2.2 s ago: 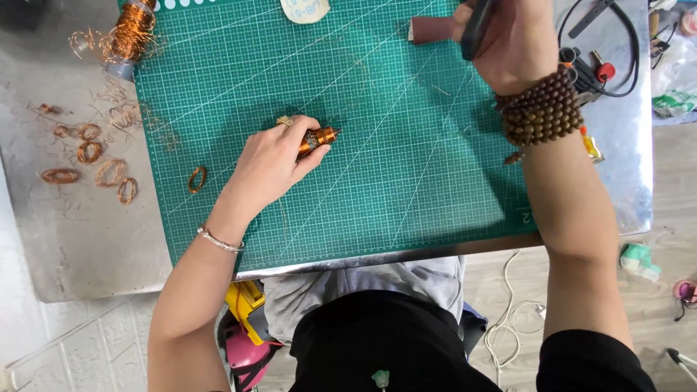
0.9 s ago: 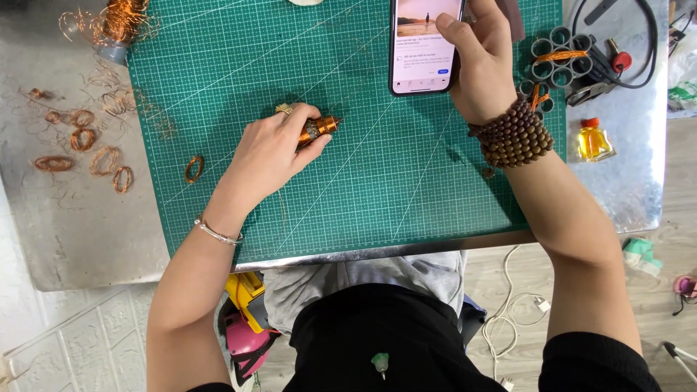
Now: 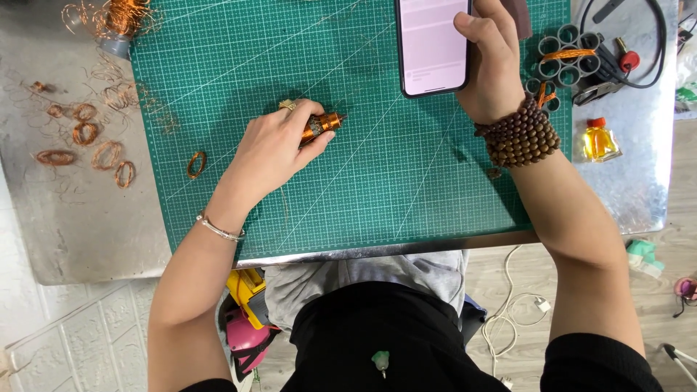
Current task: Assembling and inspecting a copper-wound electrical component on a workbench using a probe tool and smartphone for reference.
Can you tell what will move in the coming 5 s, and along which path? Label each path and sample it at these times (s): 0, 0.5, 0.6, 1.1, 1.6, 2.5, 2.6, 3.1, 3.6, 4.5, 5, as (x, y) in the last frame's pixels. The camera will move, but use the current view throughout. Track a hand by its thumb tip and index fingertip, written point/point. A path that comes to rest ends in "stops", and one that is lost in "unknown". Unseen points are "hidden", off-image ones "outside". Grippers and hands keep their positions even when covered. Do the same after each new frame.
black smartphone: (435, 44) (434, 45) (429, 46) (419, 51) (412, 51) (415, 65) (414, 66) (419, 66) (426, 64) (380, 65) (379, 68)
right hand: (462, 21)/outside (461, 22)/outside (461, 23)/(447, 6) (438, 58)/(433, 8) (437, 76)/(426, 2) (426, 59)/(417, 23) (423, 57)/(416, 20) (435, 48)/(428, 34) (411, 64)/(422, 26) (377, 131)/(387, 40) (382, 126)/(386, 44)

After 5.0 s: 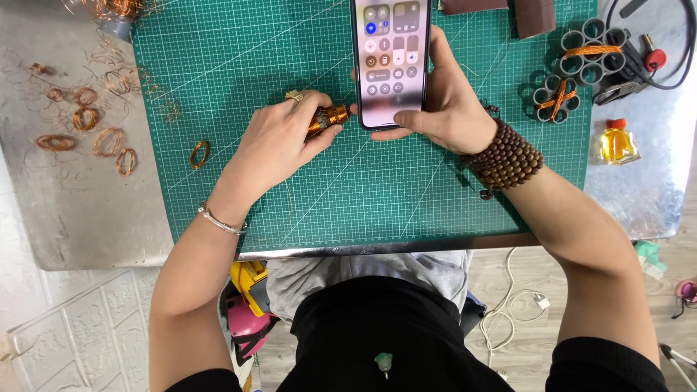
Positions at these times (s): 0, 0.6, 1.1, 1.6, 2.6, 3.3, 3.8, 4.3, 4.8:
black smartphone: (392, 59) (404, 55) (407, 57) (410, 58) hidden hidden (523, 1) (502, 32) (499, 40)
right hand: (393, 120)/(401, 33) (408, 93)/(413, 23) (421, 98)/(412, 13) (431, 67)/(414, 8) unknown

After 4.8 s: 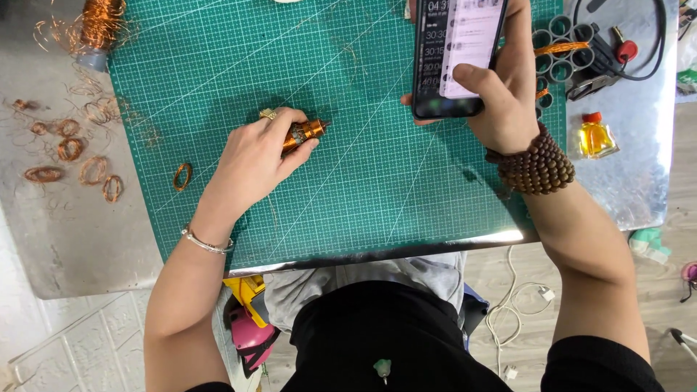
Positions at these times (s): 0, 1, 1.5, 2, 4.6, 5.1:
copper-wound motor armature: (302, 133) (302, 133) (302, 133) (302, 134) (282, 133) (269, 129)
black smartphone: (457, 52) (457, 68) (450, 66) (448, 62) hidden hidden
left hand: (313, 143)/(303, 120) (314, 142)/(302, 121) (313, 142)/(302, 120) (314, 144)/(303, 121) (303, 140)/(302, 128) (282, 139)/(291, 127)
right hand: (455, 68)/outside (462, 52)/(465, 5) (472, 68)/outside (448, 93)/(462, 14) unknown

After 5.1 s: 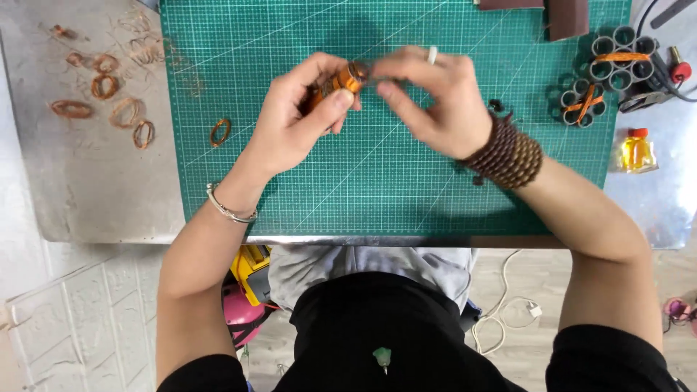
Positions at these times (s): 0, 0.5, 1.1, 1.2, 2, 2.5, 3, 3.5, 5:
copper-wound motor armature: (338, 85) (346, 91) (381, 134) (383, 137) (341, 88) (325, 77) (292, 66) (239, 56) (276, 67)
thin copper wire strand: hidden hidden (383, 119) (386, 117) (373, 108) (370, 94) (371, 58) (362, 26) (351, 49)
left hand: (352, 96)/(357, 87) (362, 104)/(358, 73) (392, 139)/(372, 117) (393, 142)/(376, 119) (361, 101)/(347, 76) (338, 83)/(341, 67) (287, 65)/(302, 42) (227, 48)/(241, 29) (273, 78)/(276, 55)
right hand: (379, 86)/(366, 71) (375, 98)/(380, 103) (385, 101)/(387, 104) (385, 106)/(392, 105) (375, 115)/(380, 116) (382, 101)/(378, 96) (427, 62)/(424, 85) (468, 22)/(480, 47) (434, 50)/(443, 64)

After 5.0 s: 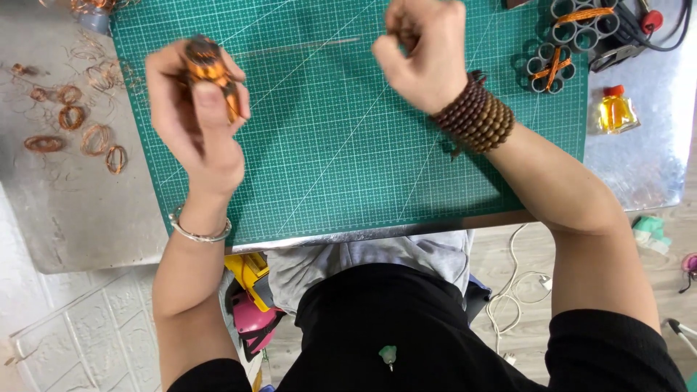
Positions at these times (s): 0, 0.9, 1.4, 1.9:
copper-wound motor armature: (211, 76) (105, 55) (177, 64) (319, 123)
thin copper wire strand: (305, 46) outside (360, 34) (333, 89)
left hand: (207, 88)/(213, 64) (61, 35)/(96, 18) (191, 71)/(188, 39) (336, 129)/(313, 99)
right hand: (390, 34)/(401, 47) (542, 10)/(545, 25) (476, 47)/outside (337, 78)/(331, 83)

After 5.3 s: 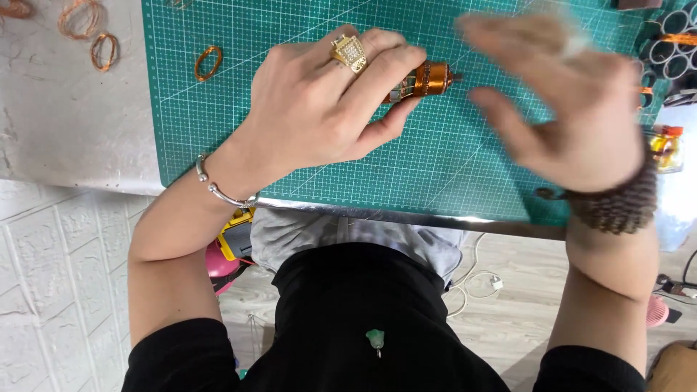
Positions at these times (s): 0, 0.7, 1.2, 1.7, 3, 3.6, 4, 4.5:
copper-wound motor armature: (416, 83) (408, 69) (402, 62) (410, 68) (410, 55) (422, 78) (423, 90) (422, 82)
thin copper wire strand: hidden (529, 27) hidden hidden hidden hidden (443, 67) (434, 53)
left hand: (417, 85)/(411, 56) (416, 73)/(405, 43) (411, 69)/(397, 34) (415, 71)/(409, 43) (414, 62)/(404, 30) (425, 79)/(419, 50) (426, 98)/(420, 61) (424, 87)/(419, 52)
right hand: (468, 82)/(466, 35) (605, 14)/(600, 33) unknown

